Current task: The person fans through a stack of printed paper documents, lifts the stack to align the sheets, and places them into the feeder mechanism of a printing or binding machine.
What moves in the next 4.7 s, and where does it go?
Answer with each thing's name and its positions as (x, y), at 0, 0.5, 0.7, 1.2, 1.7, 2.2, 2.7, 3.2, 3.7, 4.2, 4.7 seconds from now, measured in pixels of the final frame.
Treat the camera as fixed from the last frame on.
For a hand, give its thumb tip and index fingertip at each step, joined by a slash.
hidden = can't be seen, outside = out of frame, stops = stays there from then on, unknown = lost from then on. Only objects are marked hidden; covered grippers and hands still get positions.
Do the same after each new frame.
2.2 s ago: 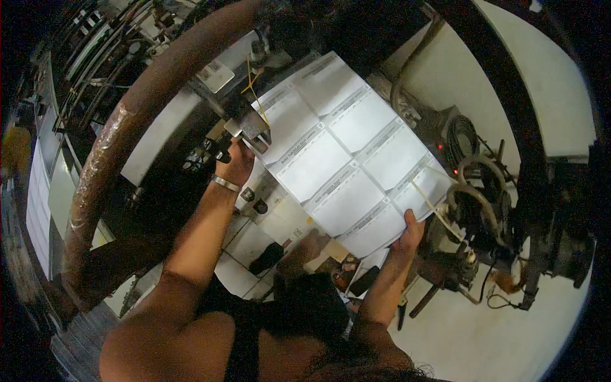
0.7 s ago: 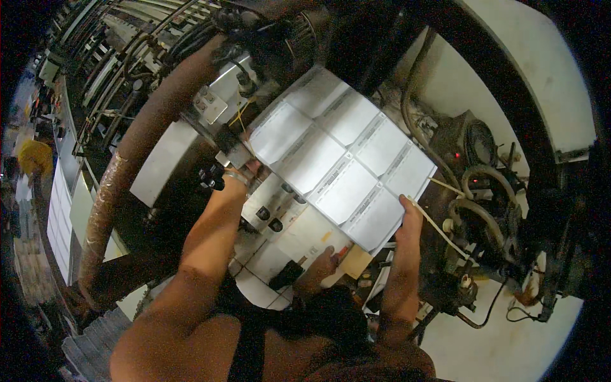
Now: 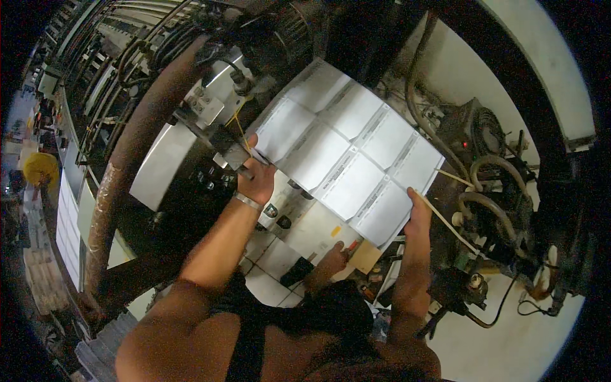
stack of printed sheets: (351, 149) (348, 143) (349, 141) (346, 140) (335, 134) (329, 114) (332, 122) (337, 134) (348, 146) (350, 142) (348, 146)
wooden block: (366, 256) (366, 256) (366, 256) (366, 256) (389, 251) (423, 238) (429, 201) (399, 230) (369, 254) (365, 257) (365, 257)
left hand: (248, 147)/(257, 136) (264, 142)/(261, 138) (274, 142)/(267, 144) (288, 107)/(282, 106) (281, 111)/(273, 109) (282, 107)/(271, 102) (285, 114)/(272, 108) (264, 136)/(250, 136) (322, 138)/(316, 119) (334, 114)/(319, 85) (338, 123)/(320, 84)
right hand: (410, 190)/(408, 188) (405, 181)/(405, 180) (403, 180)/(402, 180) (399, 170)/(395, 168) (370, 244)/(393, 244) (399, 228)/(412, 227) (414, 192)/(418, 185) (385, 227)/(394, 225) (400, 221)/(392, 213) (404, 219)/(398, 204) (400, 217)/(395, 207)

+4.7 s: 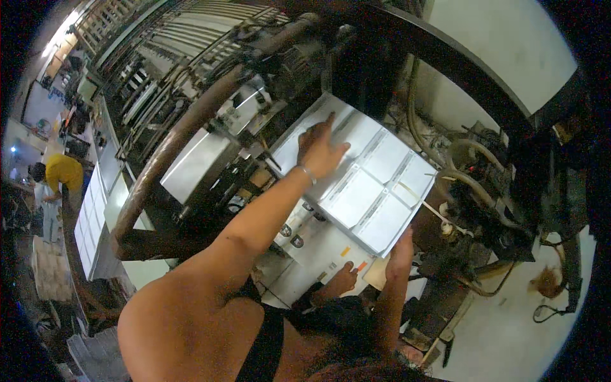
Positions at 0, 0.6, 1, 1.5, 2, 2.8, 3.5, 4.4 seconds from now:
stack of printed sheets: (354, 165) (305, 221) stops
stack of printed sheets: (90, 222) (90, 222) (90, 222) (90, 222) (92, 232) (86, 231) (92, 229) (91, 190)
left hand: (347, 147)/(330, 115) outside/(408, 360) (96, 285)/(95, 267) (100, 278)/(97, 274) (103, 276)/(98, 271) (81, 262)/(88, 259) (99, 257)/(85, 254) (94, 255)/(82, 251)
right hand: (408, 231)/(405, 224) (405, 317)/(409, 300) (177, 325)/(178, 310) (135, 254)/(122, 232) (138, 253)/(124, 231) (137, 254)/(124, 232) (87, 235)/(73, 229) (50, 196)/(49, 203)

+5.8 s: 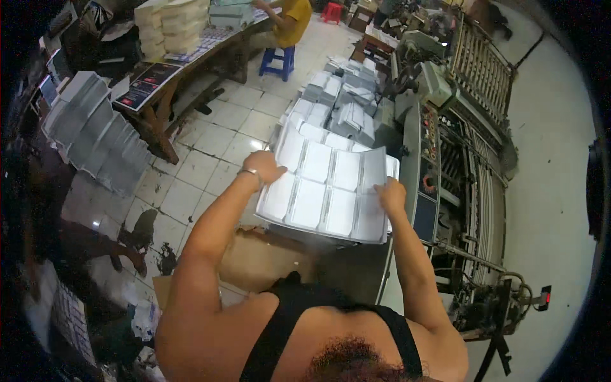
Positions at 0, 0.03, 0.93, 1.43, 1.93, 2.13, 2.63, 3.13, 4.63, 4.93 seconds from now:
stack of printed sheets: (327, 186) (328, 186) (345, 172) (343, 178) (344, 180) (374, 204) (441, 285) (427, 297) (436, 292) (431, 296)
left hand: (283, 172)/(272, 169) (287, 172)/(275, 170) (279, 150)/(284, 151) (280, 152)/(283, 153) (277, 160)/(277, 160) (275, 158)/(284, 150) (401, 214)/(408, 215) (404, 214)/(410, 210) (413, 212)/(409, 210) (408, 216)/(418, 215)
right hand: (376, 187)/(385, 182) (376, 188)/(385, 182) (409, 178)/(407, 174) (407, 186)/(406, 183) (403, 202)/(403, 198) (440, 253)/(444, 243) (413, 369)/(427, 372) (396, 372)/(413, 376) (413, 380)/(422, 374) (412, 381)/(424, 375)

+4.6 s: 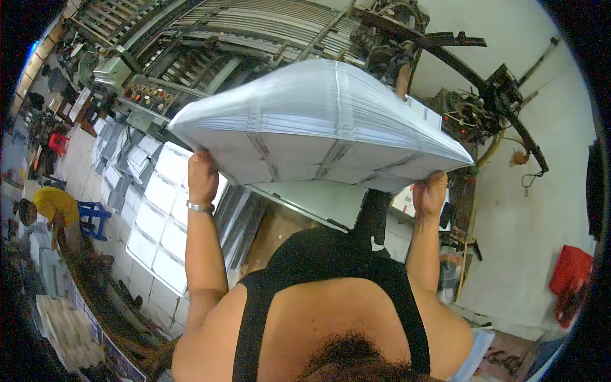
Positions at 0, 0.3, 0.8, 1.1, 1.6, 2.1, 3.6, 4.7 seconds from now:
stack of printed sheets: (323, 134) (323, 147) (322, 144) (327, 140) (329, 143) (328, 141) (324, 155) (327, 152)
left hand: (210, 154)/(213, 150) (213, 163)/(215, 146) (230, 157)/(225, 136) (232, 142)/(232, 135) (235, 148)/(231, 131) (238, 139)/(235, 128) (238, 158)/(234, 146) (234, 150)/(231, 140)
right hand: (436, 178)/(434, 159) (437, 186)/(436, 163) (425, 174)/(428, 152) (427, 172)/(432, 158) (415, 179)/(424, 157) (416, 166)/(429, 146) (406, 185)/(422, 169) (407, 187)/(424, 170)

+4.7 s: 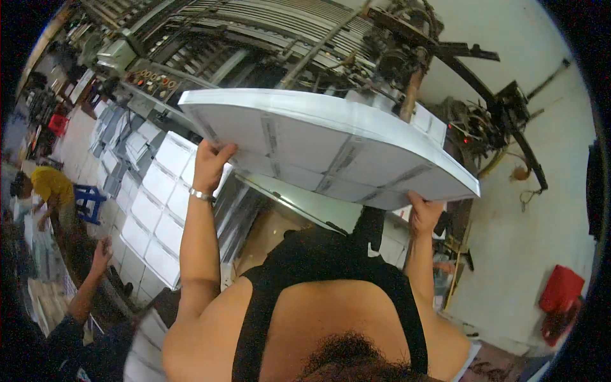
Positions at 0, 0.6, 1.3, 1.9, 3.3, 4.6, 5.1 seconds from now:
stack of printed sheets: (329, 155) (334, 160) (321, 164) (326, 161) (324, 208) (384, 193) (460, 243)
left hand: (234, 146)/(231, 136) (223, 154)/(215, 135) (227, 156)/(223, 141) (220, 151)/(218, 135) (213, 189)/(231, 206) (196, 210)/(212, 175) (425, 172)/(434, 179)
right hand: (408, 195)/(427, 179) (404, 207)/(421, 189) (406, 198)/(426, 183) (401, 199)/(416, 184) (389, 224)/(395, 215) (456, 234)/(455, 221) (479, 299)/(470, 292)

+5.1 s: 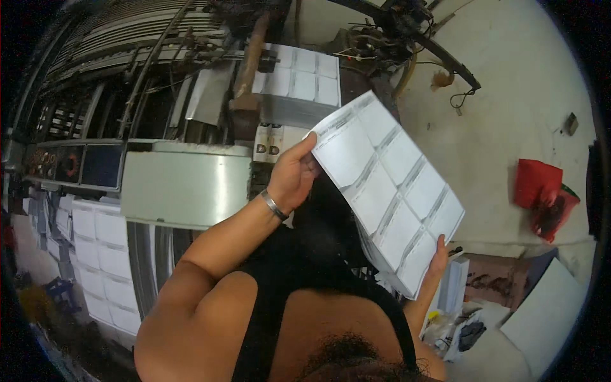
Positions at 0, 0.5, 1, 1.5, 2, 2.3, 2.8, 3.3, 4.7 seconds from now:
stack of printed sheets: (391, 191) (382, 161) (384, 172) (387, 179) (385, 183) (385, 177) (383, 176) (386, 175) (364, 172)
left hand: (309, 133)/(326, 134) (301, 135)/(311, 136) (302, 147)/(311, 147) (294, 160)/(300, 161) (287, 162)/(295, 159) (288, 157)/(295, 154) (277, 168)/(281, 164) (345, 167)/(329, 164) (308, 175)/(302, 173)
right hand: (441, 235)/(429, 230) (438, 193)/(429, 195) (441, 206)/(439, 204) (434, 212)/(431, 209) (427, 213)/(420, 216) (426, 209)/(421, 214) (422, 208)/(419, 210) (424, 207)/(418, 207) (400, 262)/(401, 257)

